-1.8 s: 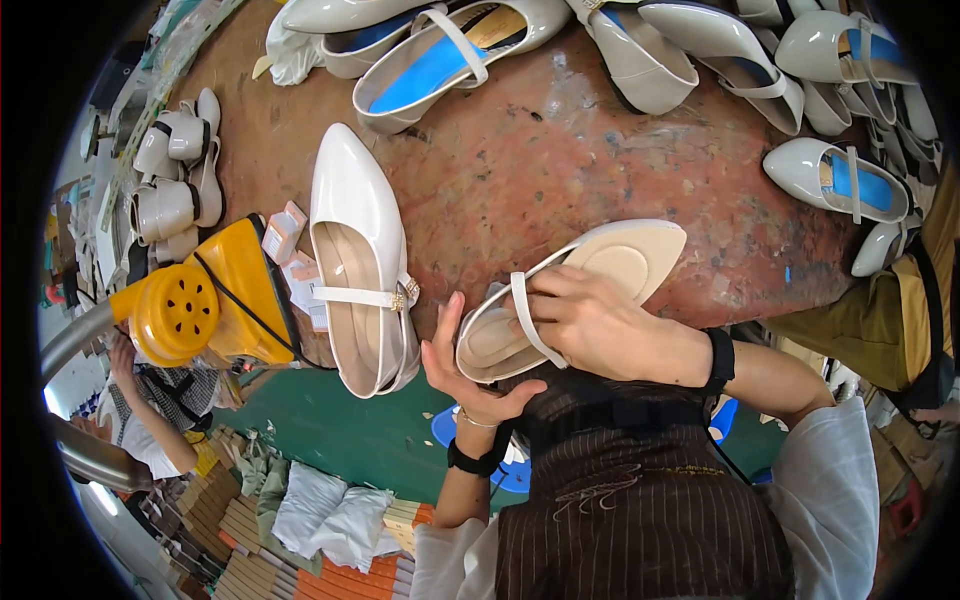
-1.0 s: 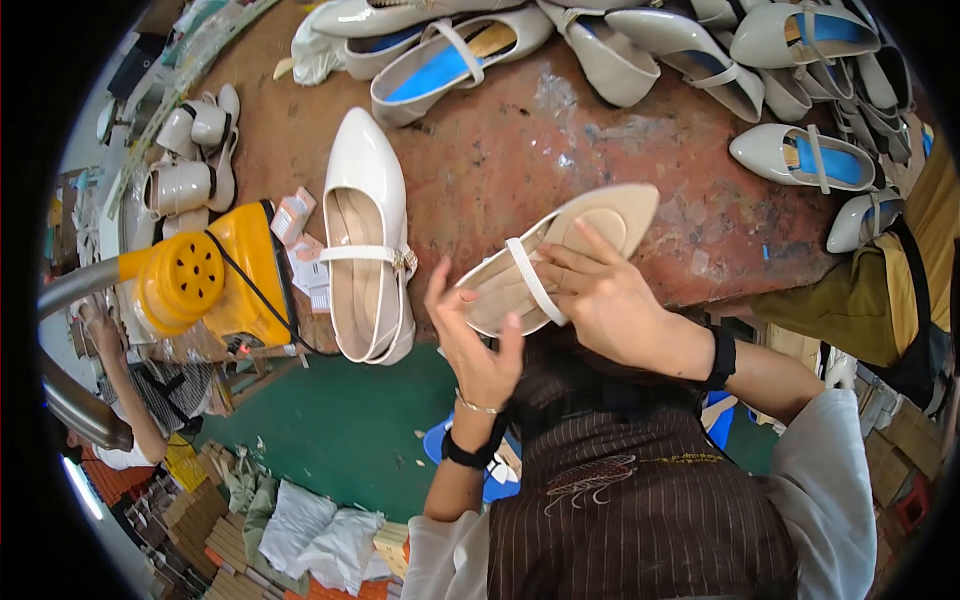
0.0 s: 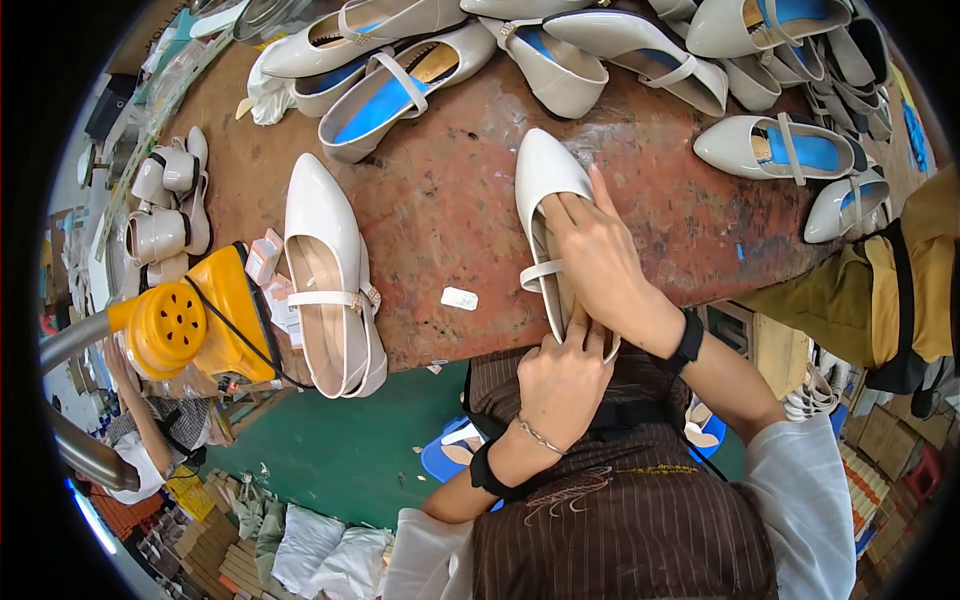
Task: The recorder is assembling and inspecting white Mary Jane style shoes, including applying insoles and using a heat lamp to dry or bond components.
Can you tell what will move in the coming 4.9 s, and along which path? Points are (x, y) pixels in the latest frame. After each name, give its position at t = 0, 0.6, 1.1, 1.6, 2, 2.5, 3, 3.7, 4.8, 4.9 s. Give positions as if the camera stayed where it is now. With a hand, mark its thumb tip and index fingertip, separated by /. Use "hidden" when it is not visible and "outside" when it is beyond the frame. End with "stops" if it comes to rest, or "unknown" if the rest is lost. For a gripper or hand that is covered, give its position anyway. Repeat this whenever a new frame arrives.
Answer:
white Mary Jane shoe: (558, 237) (559, 235) (564, 244) (418, 177) (376, 270) (282, 397) (179, 450) (191, 463) (217, 477) (212, 475)
beige insole: (561, 255) (559, 254) (570, 269) (447, 207) (399, 290) hidden hidden hidden (206, 479) (203, 478)
nested stack of white Mary Jane shoes: (331, 279) (331, 279) (331, 279) (371, 271) (367, 287) (351, 477) (211, 480) (226, 499) (241, 439) (236, 438)
left hand: (605, 354)/(593, 336) (607, 348)/(592, 330) (495, 362)/(462, 319) (416, 347)/(389, 308) (362, 356)/(393, 314) (315, 487)/(304, 442) (210, 525)/(195, 483) (235, 550)/(213, 514) (247, 496)/(226, 436) (241, 494)/(219, 436)
right hand: (565, 253)/(553, 208) (553, 249)/(543, 205) (607, 266)/(607, 229) (501, 267)/(486, 212) (457, 299)/(429, 231) (315, 452)/(315, 449) (365, 252)/(367, 270) (410, 218)/(408, 224) (320, 430)/(277, 428) (325, 408)/(285, 406)

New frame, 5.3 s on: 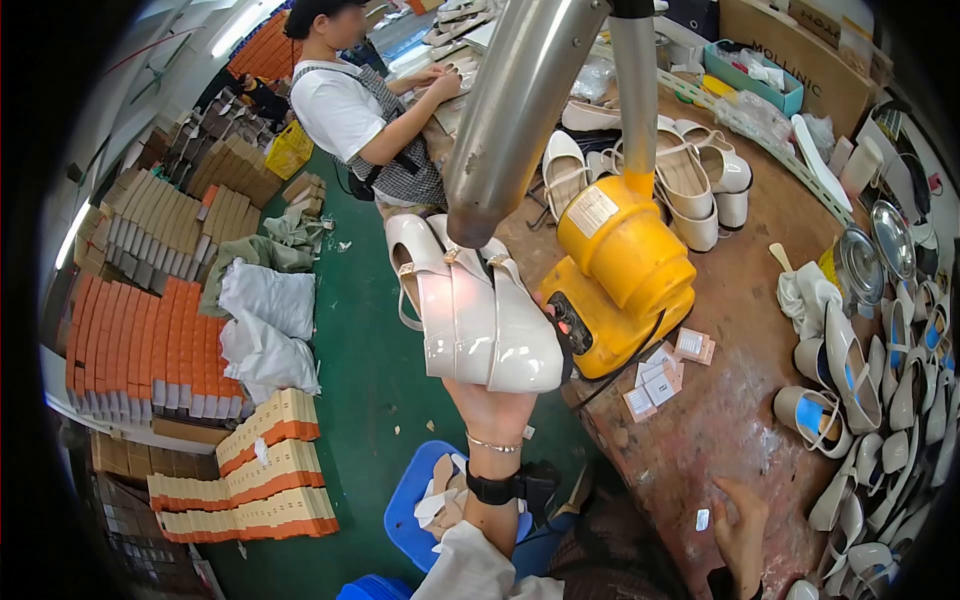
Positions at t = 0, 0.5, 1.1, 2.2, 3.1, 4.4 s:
white Mary Jane shoe: (423, 292) (371, 304) (701, 427) hidden hidden hidden
beige insole: (518, 353) (595, 405) (673, 455) hidden hidden hidden
nested stack of white Mary Jane shoes: (495, 318) (434, 308) (644, 424) hidden hidden hidden
left hand: (440, 332)/(503, 286) (399, 335)/(463, 282) (629, 476)/(632, 427) (634, 484)/(664, 452) (586, 481)/(634, 477) (631, 480)/(685, 468)
right hand: (717, 503)/(718, 483) (703, 505)/(712, 477) (732, 519)/(737, 501) (736, 589)/(771, 582) outside/(760, 594) (740, 575)/(766, 561)

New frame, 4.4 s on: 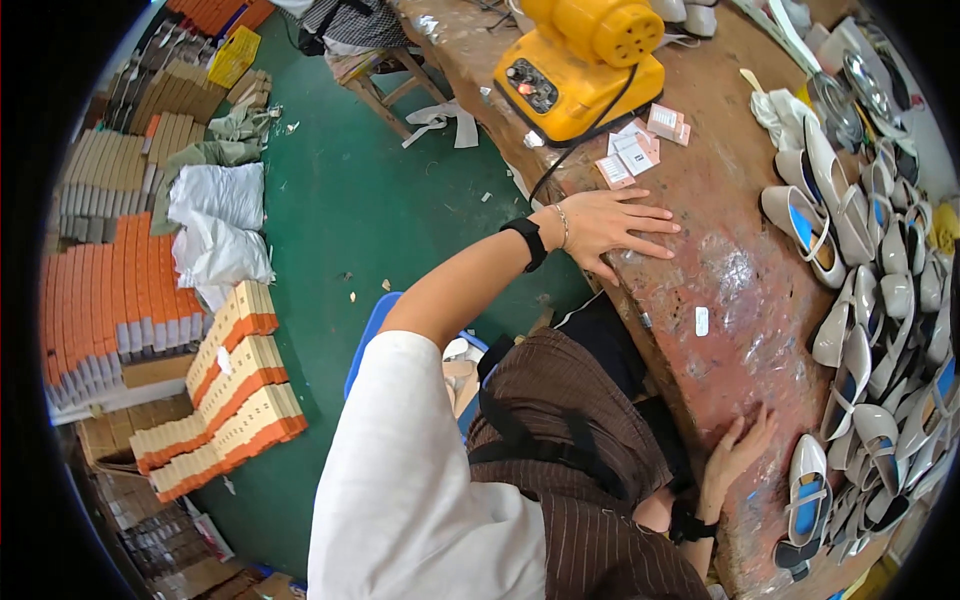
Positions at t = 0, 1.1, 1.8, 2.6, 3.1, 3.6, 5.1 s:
blue plastic basin: (420, 352) (420, 352) (414, 379) (430, 380) (429, 377) (396, 368) hidden
bunch of beige and white insoles: (461, 372) (461, 372) (416, 379) (443, 379) (446, 378) (404, 368) hidden
left hand: (612, 279)/(674, 258) (629, 285)/(681, 247) (469, 348)/(487, 353) (480, 387)/(511, 394) (486, 384)/(503, 383) (434, 382)/(439, 376) unknown
right hand: (742, 420)/(768, 406) (720, 363)/(749, 345) (692, 286)/(695, 219) (713, 287)/(721, 216) (723, 293)/(736, 220) (660, 298)/(691, 234) (926, 302)/(924, 237)

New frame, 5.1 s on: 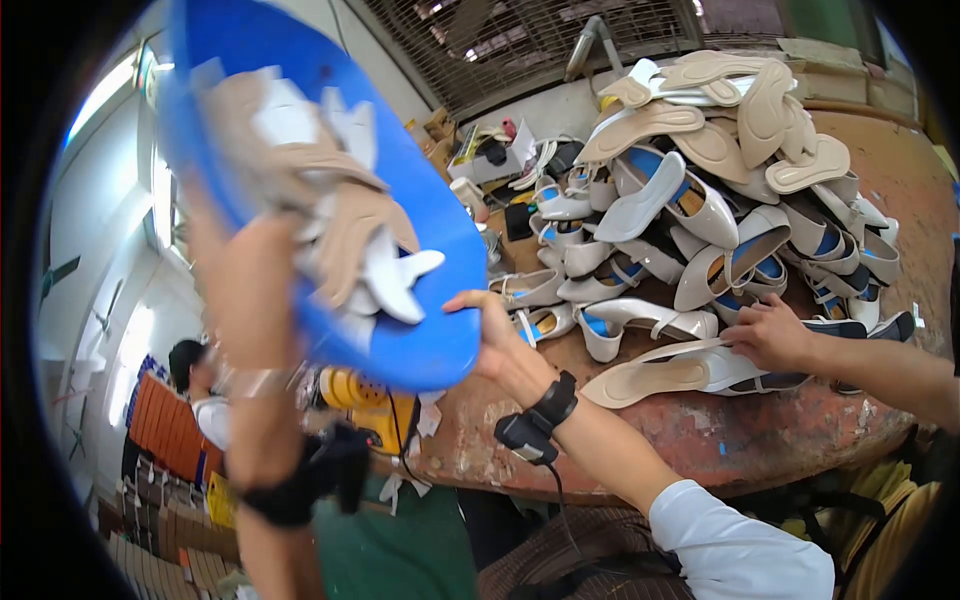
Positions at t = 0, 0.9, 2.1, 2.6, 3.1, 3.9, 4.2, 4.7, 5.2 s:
blue plastic basin: (322, 195) (250, 182) hidden hidden hidden hidden hidden hidden hidden
bunch of beige and white insoles: (315, 195) (554, 284) stops
white Mary Jane shoe: (540, 324) (540, 324) (540, 324) (540, 324) (540, 324) (506, 436) (501, 442) (494, 430) (489, 429)
beige insole with white underside: hidden hidden (521, 279) (521, 279) (521, 279) (580, 339) (554, 414) (511, 424) (500, 428)
left hand: (273, 235)/(242, 185) (220, 244)/(164, 175) (478, 598)/(491, 598) (403, 482)/(403, 473) (506, 371)/(496, 342) (474, 469)/(465, 467) (477, 474)/(470, 453) (489, 477)/(427, 430) (481, 474)/(444, 427)
right hand: (448, 311)/(420, 305) (377, 266)/(360, 276) (558, 478)/(554, 456) (676, 465)/(687, 439) (706, 426)/(715, 396) (552, 347)/(548, 300) (559, 436)/(562, 385) (497, 461)/(486, 448) (490, 465)/(488, 458)

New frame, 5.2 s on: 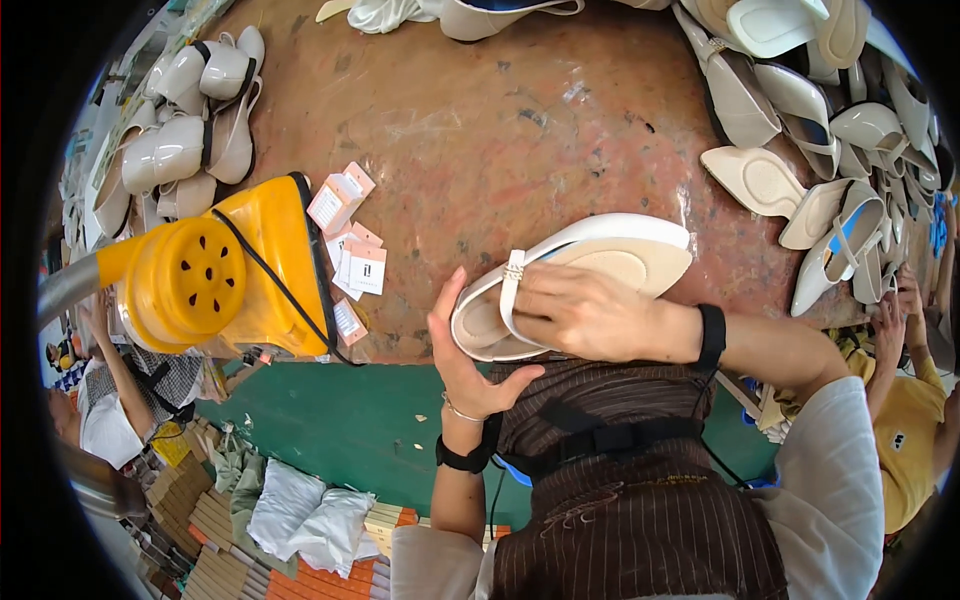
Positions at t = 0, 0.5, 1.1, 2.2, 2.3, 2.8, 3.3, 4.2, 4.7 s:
white Mary Jane shoe: (558, 282) (568, 270) (609, 249) (585, 228) (586, 238) (407, 277) stops
beige insole with white underside: (585, 279) (591, 263) (619, 299) (588, 249) (589, 245) (403, 298) stops
white Mary Jane shoe: outside outside outside outside outside outside (563, 73) (572, 298) (580, 299)
beige insole: (843, 27) (843, 27) (843, 27) (843, 27) (843, 27) hidden hidden (725, 289) (617, 288)
left hand: (546, 366)/(430, 295) (520, 332)/(489, 317) (613, 370)/(611, 329) (624, 357)/(622, 319) (609, 363)/(605, 329) (644, 68)/(637, 3) (626, 199)/(563, 190) (562, 359)/(447, 316) (563, 366)/(421, 345)
right hand: (540, 333)/(526, 317) (576, 314)/(552, 292) (625, 345)/(613, 326) (587, 247)/(587, 222) (606, 266)/(598, 232) unknown

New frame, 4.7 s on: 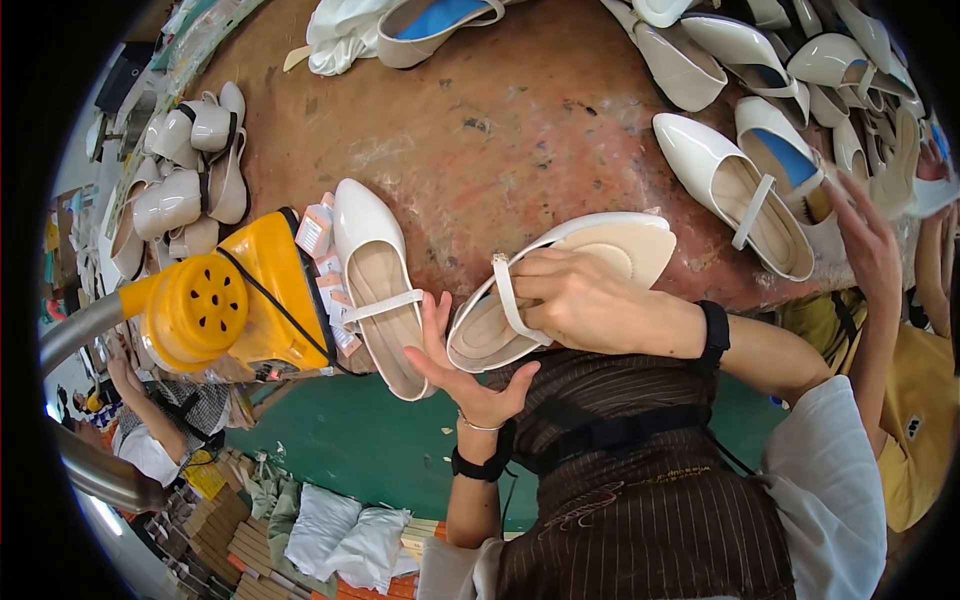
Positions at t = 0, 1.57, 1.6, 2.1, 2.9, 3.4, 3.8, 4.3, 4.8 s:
white Mary Jane shoe: (547, 288) (555, 232) (552, 230) (556, 231) (553, 230) (356, 268) (353, 278) (354, 290) (354, 290)
beige insole: (585, 273) (555, 260) (552, 265) (554, 241) (553, 267) (349, 281) (354, 295) (357, 310) (357, 310)
white Mary Jane shoe: (675, 63) (675, 63) (675, 63) (675, 63) (675, 63) (675, 63) (675, 63) (647, 35) (591, 214)
white insole: (663, 9) (663, 9) (663, 9) (663, 9) (663, 9) (663, 9) (663, 9) outside hidden
left hand: (540, 356)/(394, 344) (599, 353)/(595, 327) (599, 352)/(594, 328) (600, 349)/(595, 338) (600, 358)/(595, 332) (416, 362)/(389, 371) (414, 381)/(382, 374) (684, 122)/(702, 81) (555, 330)/(545, 319)
right hand: (543, 333)/(532, 319) (562, 258)/(552, 222) (562, 250)/(552, 215) (555, 253)/(558, 195) (546, 234)/(541, 210) (778, 243)/(776, 226) (815, 217)/(809, 199) outside unknown

